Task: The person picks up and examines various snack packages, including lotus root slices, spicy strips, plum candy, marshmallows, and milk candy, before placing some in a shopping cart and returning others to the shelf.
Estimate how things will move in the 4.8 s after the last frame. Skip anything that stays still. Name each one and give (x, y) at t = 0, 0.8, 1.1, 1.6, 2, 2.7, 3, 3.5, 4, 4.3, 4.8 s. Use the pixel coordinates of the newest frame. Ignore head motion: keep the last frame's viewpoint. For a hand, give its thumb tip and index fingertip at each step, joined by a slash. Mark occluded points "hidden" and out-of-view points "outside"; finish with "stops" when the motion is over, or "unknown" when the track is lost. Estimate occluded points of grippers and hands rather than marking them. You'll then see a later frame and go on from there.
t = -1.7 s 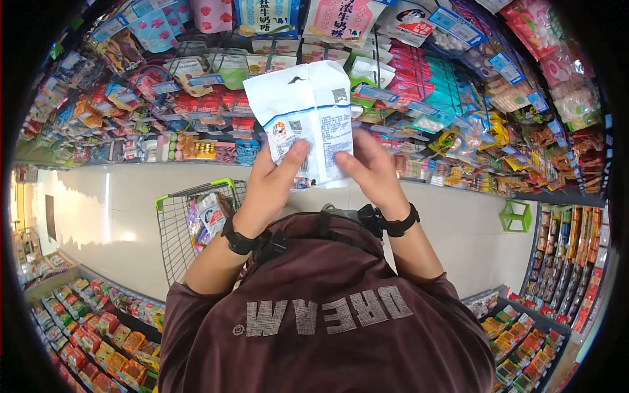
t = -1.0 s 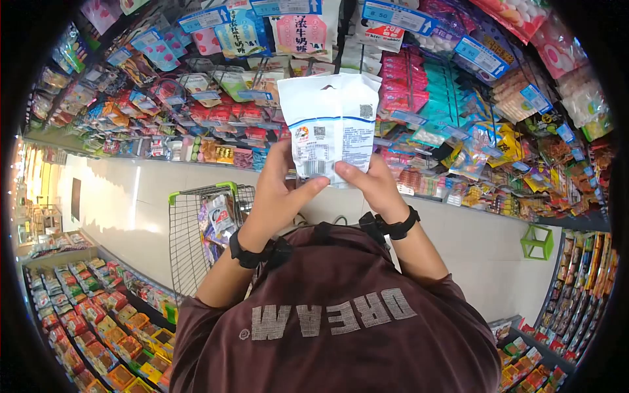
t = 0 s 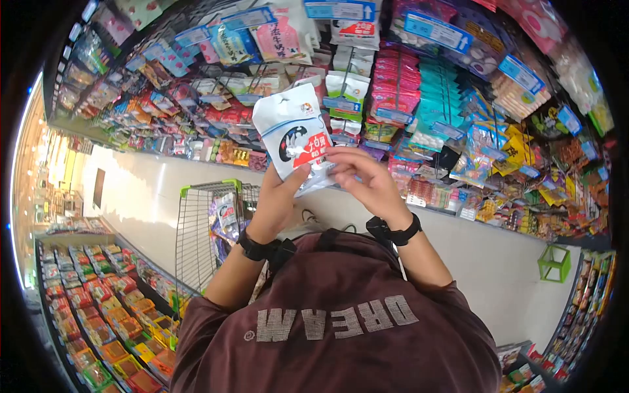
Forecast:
White Rabbit candy bag: (295, 140) (309, 159) (270, 177) (214, 180) (198, 171) (178, 201) stops
White Rabbit candy bag: (354, 24) (354, 24) (354, 24) (354, 24) (354, 24) (355, 25) (352, 27) (317, 42) (248, 121) (227, 138) (260, 148)
left hand: (309, 167)/(304, 147) (313, 193)/(309, 171) (275, 205)/(271, 187) (227, 199)/(226, 186) (203, 185)/(203, 177) (189, 187)/(190, 185) (194, 178)/(194, 173) (192, 165)/(192, 160) (217, 173)/(216, 136) (240, 176)/(237, 136) (254, 175)/(268, 161)
right hand: (339, 180)/(332, 156) (331, 182)/(329, 176) (290, 197)/(288, 184) (234, 196)/(235, 181) (244, 166)/(245, 146) (344, 48)/(375, 40) (337, 26)/(363, 19) (314, 40)/(323, 37) (246, 129)/(257, 117) (226, 153)/(233, 142) (266, 163)/(263, 149)

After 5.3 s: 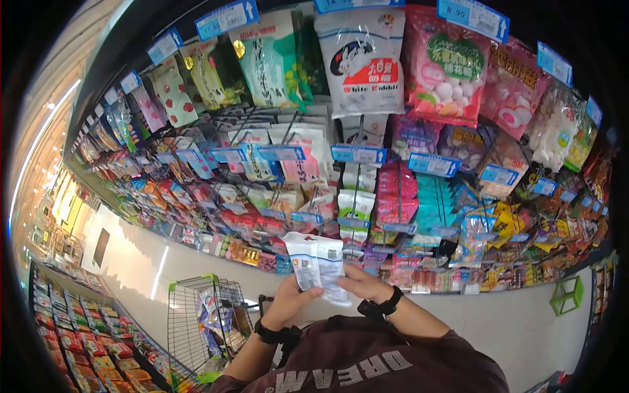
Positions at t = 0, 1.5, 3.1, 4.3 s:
White Rabbit candy bag: (317, 267) (310, 286) (208, 305) (213, 301)
White Rabbit candy bag: (361, 136) (361, 136) (361, 136) (363, 152)
left hand: (321, 290)/(323, 274) (309, 294)/(322, 294) (210, 301)/(217, 301) (234, 288)/(236, 288)
right hand: (336, 279)/(319, 265) (312, 289)/(300, 267) (282, 220)/(283, 216) (368, 166)/(371, 161)

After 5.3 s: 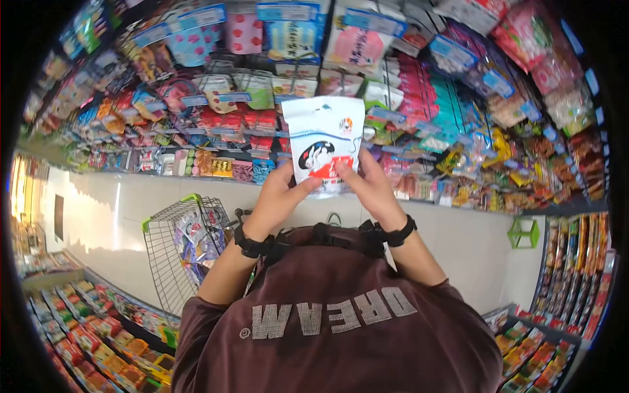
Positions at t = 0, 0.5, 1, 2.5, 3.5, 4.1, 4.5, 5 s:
White Rabbit candy bag: (325, 145) (263, 218) (258, 172) (376, 181) (312, 175) (166, 234) (156, 253) (188, 250)
left hand: (319, 180)/(318, 166) (248, 235)/(272, 231) (235, 207)/(246, 194) (386, 188)/(378, 180) (328, 216)/(288, 196) (168, 263)/(164, 251) (168, 265)/(163, 258) (232, 290)/(231, 287)
right hand: (340, 165)/(339, 150) (251, 238)/(236, 209) (264, 192)/(265, 173) (406, 185)/(398, 176) (334, 194)/(328, 179) (237, 223)/(231, 217) (272, 179)/(268, 173) (340, 107)/(356, 91)

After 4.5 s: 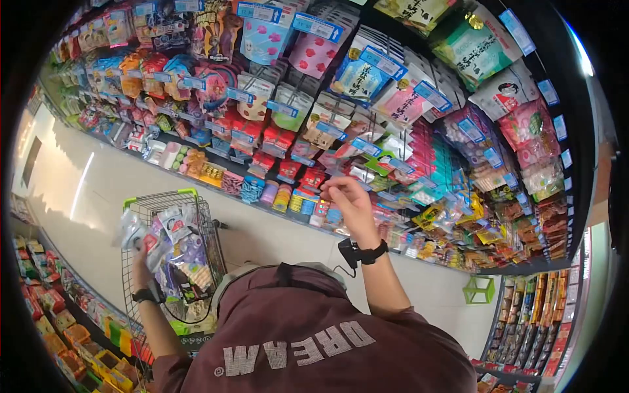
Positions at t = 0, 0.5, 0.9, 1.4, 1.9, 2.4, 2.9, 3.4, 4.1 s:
White Rabbit candy bag: (138, 236) (163, 245) stops
pink and white UHA milk candy bag: (403, 102) (403, 102) (404, 101) (407, 97) (419, 129) (369, 173) (383, 197) (384, 195) (313, 203)
pink and white UHA milk candy bag: hidden hidden hidden hidden (410, 122) (326, 153) (239, 172) (158, 227) hidden
left hand: (151, 253)/(147, 244) (203, 298)/(202, 295) (198, 269)/(199, 271) (210, 289)/(212, 291) (213, 250)/(203, 241) (329, 185)/(325, 174) (259, 188)/(272, 188) (148, 231)/(161, 221) (198, 272)/(195, 269)
right hand: (330, 188)/(326, 182) (383, 149)/(395, 140) (402, 118)/(415, 112) (398, 110)/(410, 105) (411, 140)/(420, 130) (371, 188)/(366, 174) (393, 187)/(374, 182) (386, 189)/(364, 193) (328, 193)/(315, 189)

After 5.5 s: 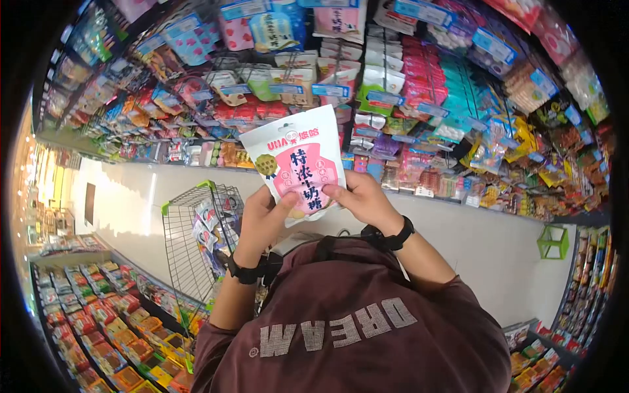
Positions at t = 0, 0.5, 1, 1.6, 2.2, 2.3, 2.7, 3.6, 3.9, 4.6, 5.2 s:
pink and white UHA milk candy bag: (299, 165) (338, 168) (356, 177) (301, 201) (190, 244) (165, 266) (202, 251) hidden hidden hidden hidden
blue UHA salted milk candy bag: (276, 27) (276, 27) (276, 27) (276, 27) (276, 27) (276, 27) (276, 27) (278, 24) (264, 27) (241, 78) (208, 138)
left hand: (292, 193)/(294, 184) (328, 196)/(332, 187) (341, 199)/(339, 187) (302, 221)/(298, 188) (182, 251)/(188, 244) (163, 268)/(166, 265) (188, 252)/(188, 249) (209, 225)/(212, 223) (208, 222)/(211, 222) (211, 222)/(216, 223) (188, 162)/(197, 152)
right hand: (325, 191)/(323, 184) (362, 205)/(358, 196) (373, 210)/(375, 200) (343, 240)/(332, 223) (324, 207)/(319, 206) (322, 202)/(317, 201) (273, 189)/(271, 186) (272, 32)/(292, 21) (249, 35)/(266, 26) (229, 82)/(240, 70) (202, 141)/(213, 125)

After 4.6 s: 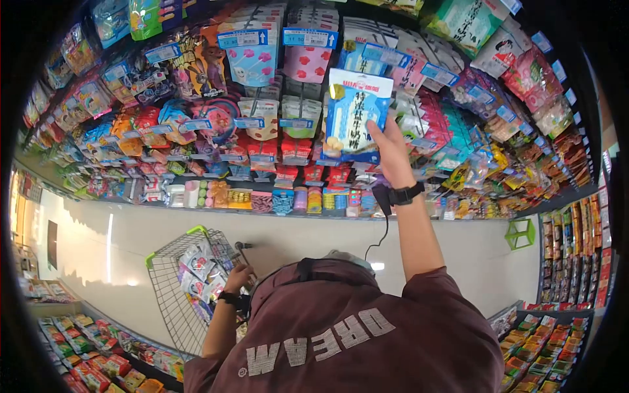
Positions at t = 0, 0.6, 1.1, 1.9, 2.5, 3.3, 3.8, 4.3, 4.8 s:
blue UHA salted milk candy bag: (356, 117) (318, 170) (347, 146) (373, 138) (381, 129) (357, 141) (334, 142) (215, 203) (184, 262)
blue UHA salted milk candy bag: (368, 54) (368, 54) (368, 54) (368, 54) (368, 54) (368, 54) (368, 54) (368, 63) (353, 64)
left hand: (250, 268)/(252, 269) (311, 198)/(310, 188) (355, 177)/(335, 163) (380, 169)/(367, 157) (385, 159)/(368, 148) (354, 161)/(343, 156) (333, 162)/(303, 151) (218, 215)/(210, 210) (186, 273)/(180, 272)
right hand: (371, 121)/(369, 111) (337, 175)/(332, 160) (366, 172)/(358, 160) (394, 148)/(378, 137) (396, 140)/(383, 132) (396, 163)/(379, 149) (350, 167)/(338, 156) (360, 88)/(374, 81) (354, 75)/(360, 73)

